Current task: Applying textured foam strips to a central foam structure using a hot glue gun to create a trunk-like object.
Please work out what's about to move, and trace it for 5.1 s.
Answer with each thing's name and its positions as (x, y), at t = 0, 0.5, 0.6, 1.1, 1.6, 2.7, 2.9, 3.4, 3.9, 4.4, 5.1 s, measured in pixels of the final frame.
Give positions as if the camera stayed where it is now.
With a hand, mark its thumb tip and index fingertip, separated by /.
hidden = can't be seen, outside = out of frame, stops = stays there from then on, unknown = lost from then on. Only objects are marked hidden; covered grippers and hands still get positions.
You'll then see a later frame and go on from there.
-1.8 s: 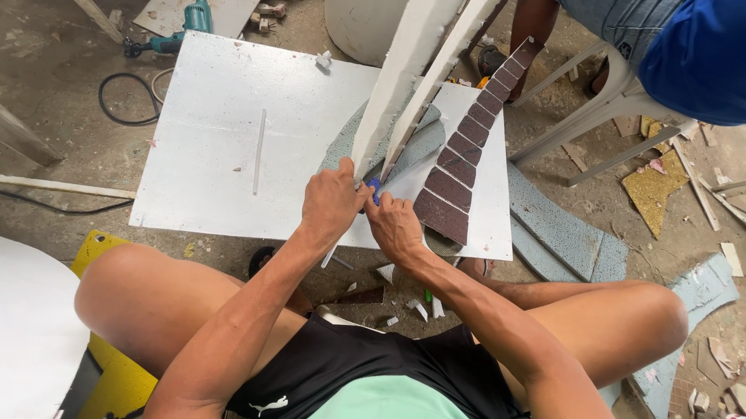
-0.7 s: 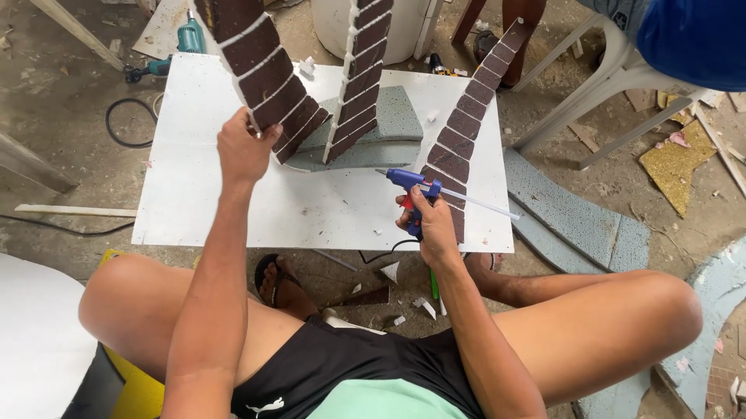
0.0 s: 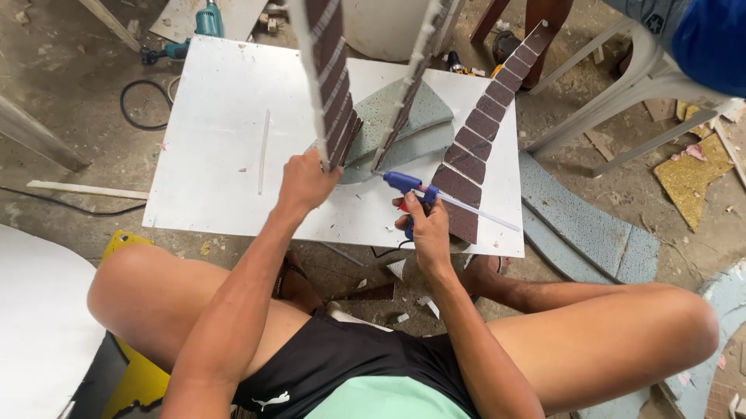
blue hot glue gun: (410, 189) (378, 166) (374, 161) (368, 150) (372, 153) (371, 169) (371, 171) (372, 179) (371, 182) (373, 185) (373, 193)
left hand: (336, 168)/(329, 167) (339, 160)/(332, 174) (339, 160)/(333, 175) (341, 161)/(335, 172) (341, 162)/(335, 172) (338, 164)/(330, 182) stops
right hand: (408, 193)/(409, 194) (370, 171)/(377, 167) (365, 164)/(375, 159) (360, 155)/(369, 156) (366, 156)/(373, 161) (366, 173)/(371, 181) (362, 175)/(371, 185) (366, 183)/(372, 192) (369, 185)/(372, 195) (372, 186)/(373, 194) (370, 192)/(368, 204)

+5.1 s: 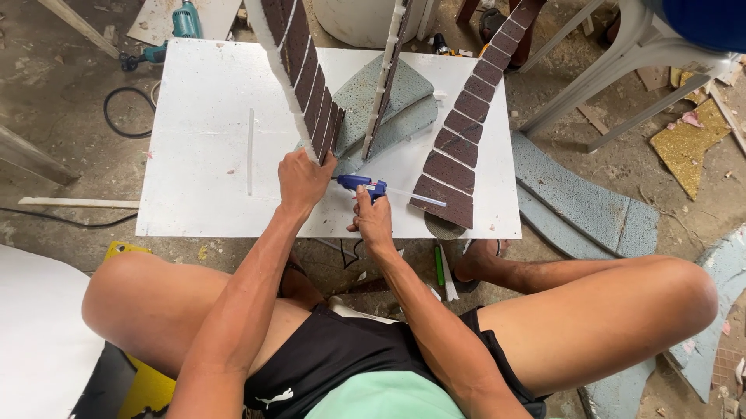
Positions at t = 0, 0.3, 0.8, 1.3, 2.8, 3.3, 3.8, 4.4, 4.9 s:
blue hot glue gun: (362, 186) (372, 188) (407, 185) (460, 169) (418, 174) (418, 175) (393, 178) (366, 167) (350, 172)
foam double trunk on grey-blue base: (354, 102) (353, 99) (326, 101) (328, 84) (305, 149) (305, 133) (307, 139) (298, 135) (293, 133)
left hand: (326, 153)/(317, 174) (329, 152)/(320, 165) (270, 139)/(264, 133) (326, 94)/(288, 76) (239, 185)/(245, 181) (344, 146)/(329, 119) (340, 155)/(335, 138) (324, 156)/(319, 157) (324, 155)/(315, 160)
right hand: (360, 186)/(359, 198) (371, 188)/(373, 194) (410, 185)/(406, 190) (469, 167)/(454, 171) (421, 175)/(417, 180) (422, 178)/(420, 179) (395, 181)/(393, 182) (367, 169)/(369, 172) (347, 173)/(354, 180)

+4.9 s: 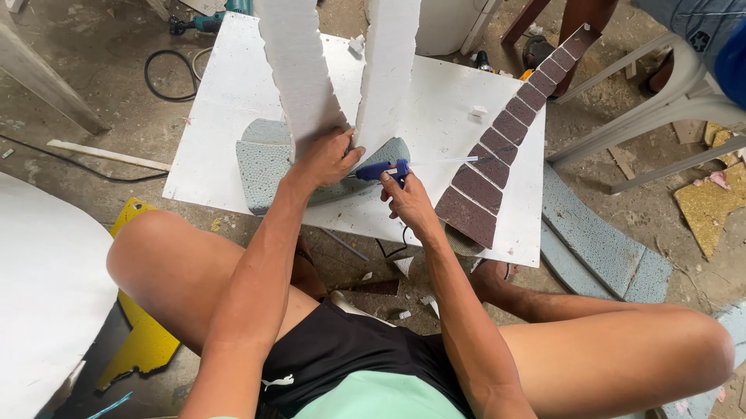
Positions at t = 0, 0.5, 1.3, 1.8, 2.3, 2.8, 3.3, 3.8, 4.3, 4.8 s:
blue hot glue gun: (385, 172) (384, 170) (381, 170) (396, 158) (396, 158) (395, 155) (408, 147) (408, 142) stops
right hand: (382, 173)/(386, 181) (380, 169)/(386, 182) (379, 170)/(382, 180) (393, 159)/(399, 171) (394, 157)/(400, 169) (394, 154)/(400, 168) (407, 146)/(410, 160) (404, 143)/(411, 156) stops

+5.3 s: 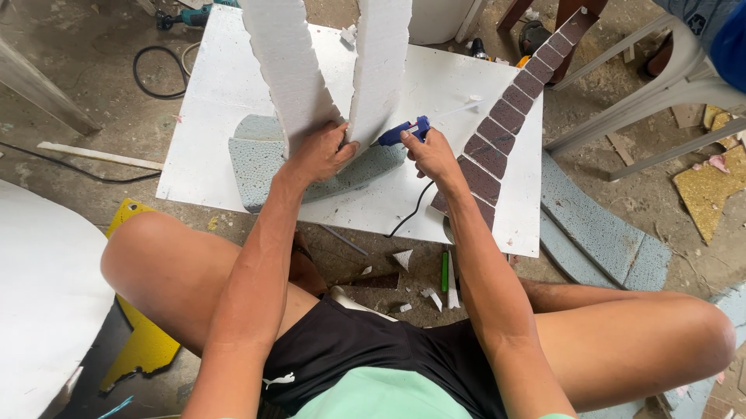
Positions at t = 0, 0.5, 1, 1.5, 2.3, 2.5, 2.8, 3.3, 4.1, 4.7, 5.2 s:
blue hot glue gun: (404, 133) (414, 129) (416, 128) (417, 126) (415, 128) (422, 124) (428, 121) (430, 121) (422, 118) (381, 159) (369, 179)
right hand: (403, 133)/(409, 144) (413, 127)/(417, 140) (414, 126)/(419, 140) (415, 126)/(418, 141) (414, 127)/(418, 140) (420, 122)/(426, 137) (427, 118)/(429, 133) (427, 119)/(431, 134) (417, 120)/(420, 137) (382, 169)/(385, 166) (356, 183)/(374, 190)

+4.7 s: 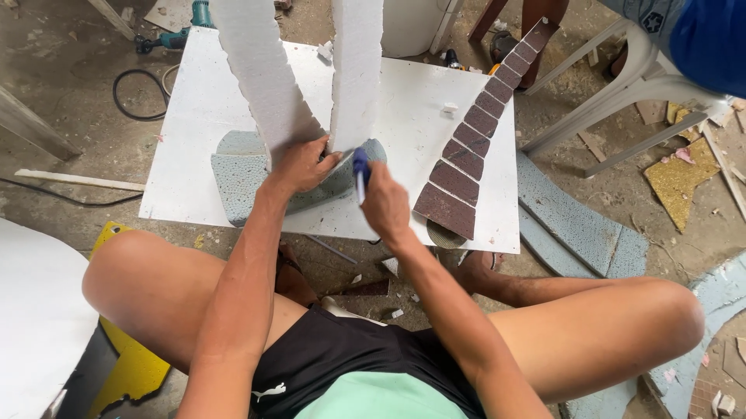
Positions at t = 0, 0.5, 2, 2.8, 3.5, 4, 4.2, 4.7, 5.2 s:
blue hot glue gun: (361, 166) (342, 189) (389, 187) (396, 193) (384, 227) (379, 211) stops
foam double trunk on grey-blue base: (312, 132) (307, 135) (310, 138) (307, 138) (301, 138) (330, 123) (332, 127) (316, 98) (330, 98)
left hand: (342, 155)/(330, 161) (341, 154)/(336, 149) (307, 173)/(300, 176) (211, 164)/(215, 179) (277, 130)/(262, 114) (318, 102)/(255, 62) (343, 144)/(281, 102) (324, 175)/(322, 178) (253, 127)/(265, 145)
right hand: (363, 176)/(366, 172) (338, 191)/(357, 196) (388, 179)/(393, 188) (392, 183)/(395, 194) (377, 218)/(397, 228) (335, 192)/(372, 146) (338, 208)/(366, 157) (368, 137)/(371, 122) (407, 127)/(401, 107)

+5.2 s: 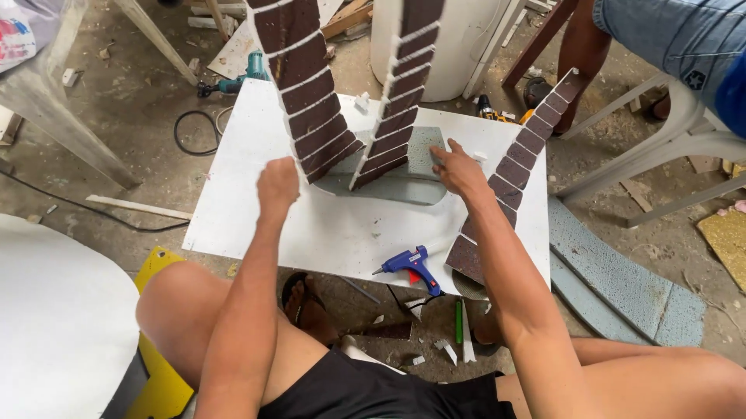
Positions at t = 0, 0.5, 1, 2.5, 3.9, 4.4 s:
blue hot glue gun: (409, 263) (409, 263) (409, 263) (362, 197) (354, 194) (347, 200)
foam double trunk on grey-blue base: (361, 137) (363, 132) (362, 135) (377, 136) stops
left hand: (288, 165)/(298, 182) (317, 159)/(311, 160) (321, 162)/(315, 167) (326, 166)/(321, 172) stops
right hand: (436, 168)/(431, 149) (436, 160)/(436, 144) (437, 163)/(438, 147) (365, 194)/(367, 198) (358, 192)/(363, 200) (348, 194)/(353, 205)

